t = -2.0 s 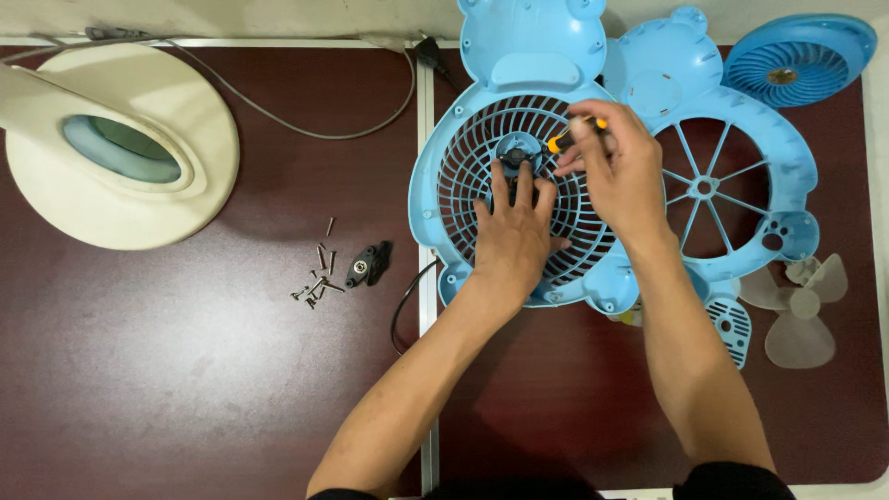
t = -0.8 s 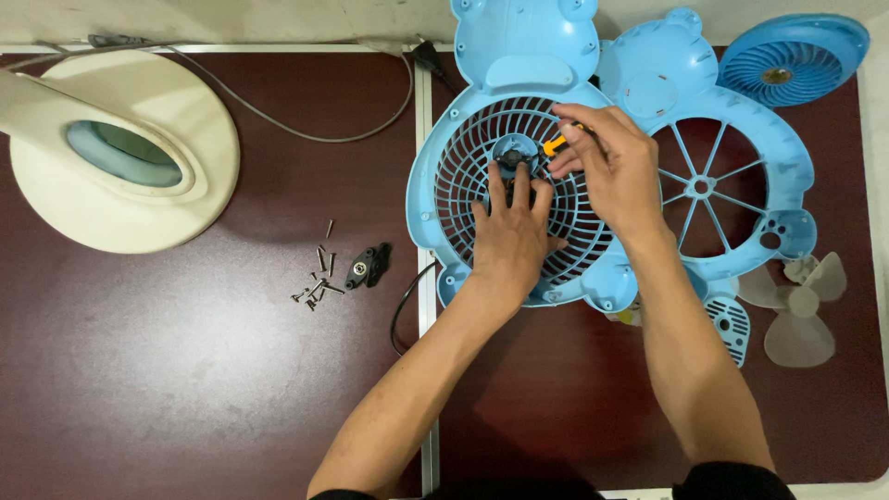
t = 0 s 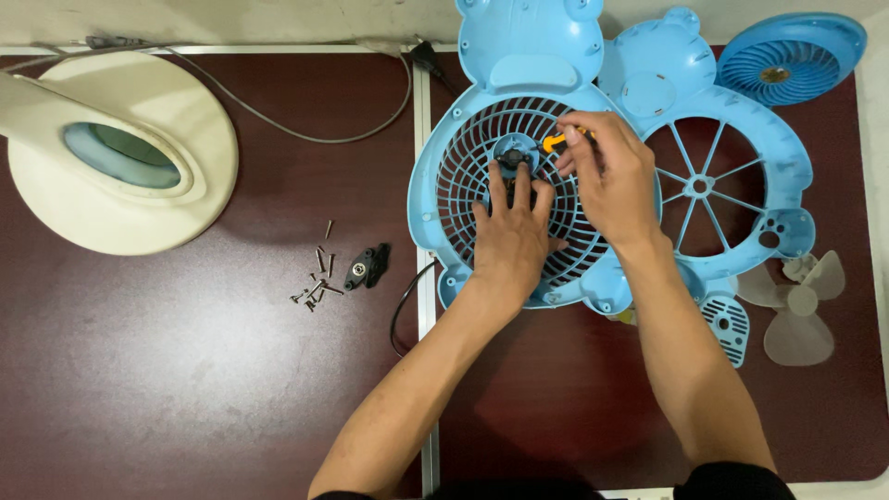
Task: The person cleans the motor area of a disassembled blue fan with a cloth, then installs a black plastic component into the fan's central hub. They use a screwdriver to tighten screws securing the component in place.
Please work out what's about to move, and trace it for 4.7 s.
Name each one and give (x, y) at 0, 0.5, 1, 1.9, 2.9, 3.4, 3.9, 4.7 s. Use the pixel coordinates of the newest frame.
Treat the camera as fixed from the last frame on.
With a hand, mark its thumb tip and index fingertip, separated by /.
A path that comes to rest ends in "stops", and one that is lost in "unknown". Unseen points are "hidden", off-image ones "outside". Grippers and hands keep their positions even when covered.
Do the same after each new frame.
right hand: (568, 131)/(561, 120) (565, 135)/(557, 122) (565, 135)/(558, 125) (557, 140)/(552, 126) (560, 137)/(555, 123) (560, 138)/(553, 124) (560, 140)/(553, 126) (544, 129)/(538, 113)

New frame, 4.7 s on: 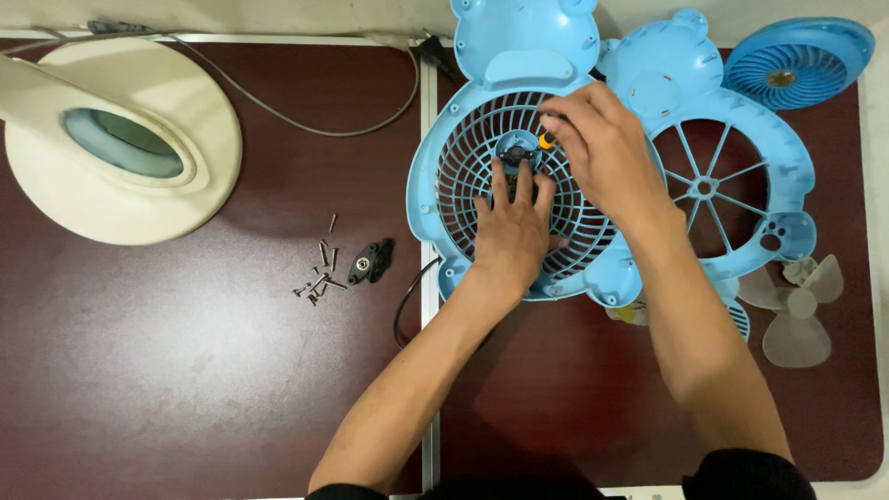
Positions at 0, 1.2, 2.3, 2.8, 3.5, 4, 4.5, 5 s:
left hand: (563, 244)/(539, 177) (564, 247)/(535, 178) (563, 248)/(536, 180) (564, 248)/(537, 181) (565, 251)/(536, 181) (563, 247)/(537, 182) (559, 249)/(537, 183) (545, 228)/(531, 183)
right hand: (549, 124)/(544, 107) (546, 126)/(537, 93) (564, 112)/(552, 89) (550, 127)/(547, 97) (548, 124)/(544, 86) (557, 123)/(551, 79) (544, 128)/(541, 88) (558, 117)/(554, 70)

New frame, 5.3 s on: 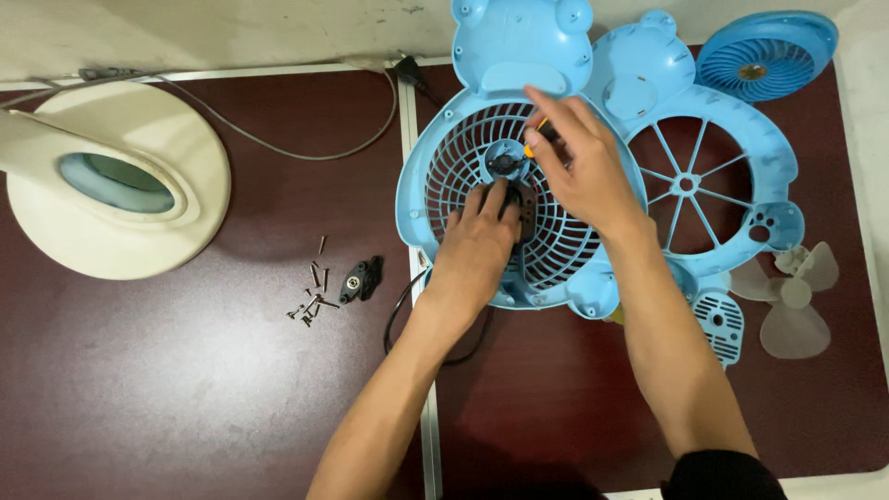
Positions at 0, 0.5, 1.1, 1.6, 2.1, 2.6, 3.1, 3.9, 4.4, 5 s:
right hand: (528, 134)/(524, 87) (535, 145)/(521, 107) (532, 136)/(521, 108) (522, 140)/(514, 111) (528, 146)/(522, 93) (525, 142)/(530, 132) (524, 134)/(535, 122) (527, 144)/(524, 127) (527, 138)/(528, 127) (529, 136)/(532, 124)

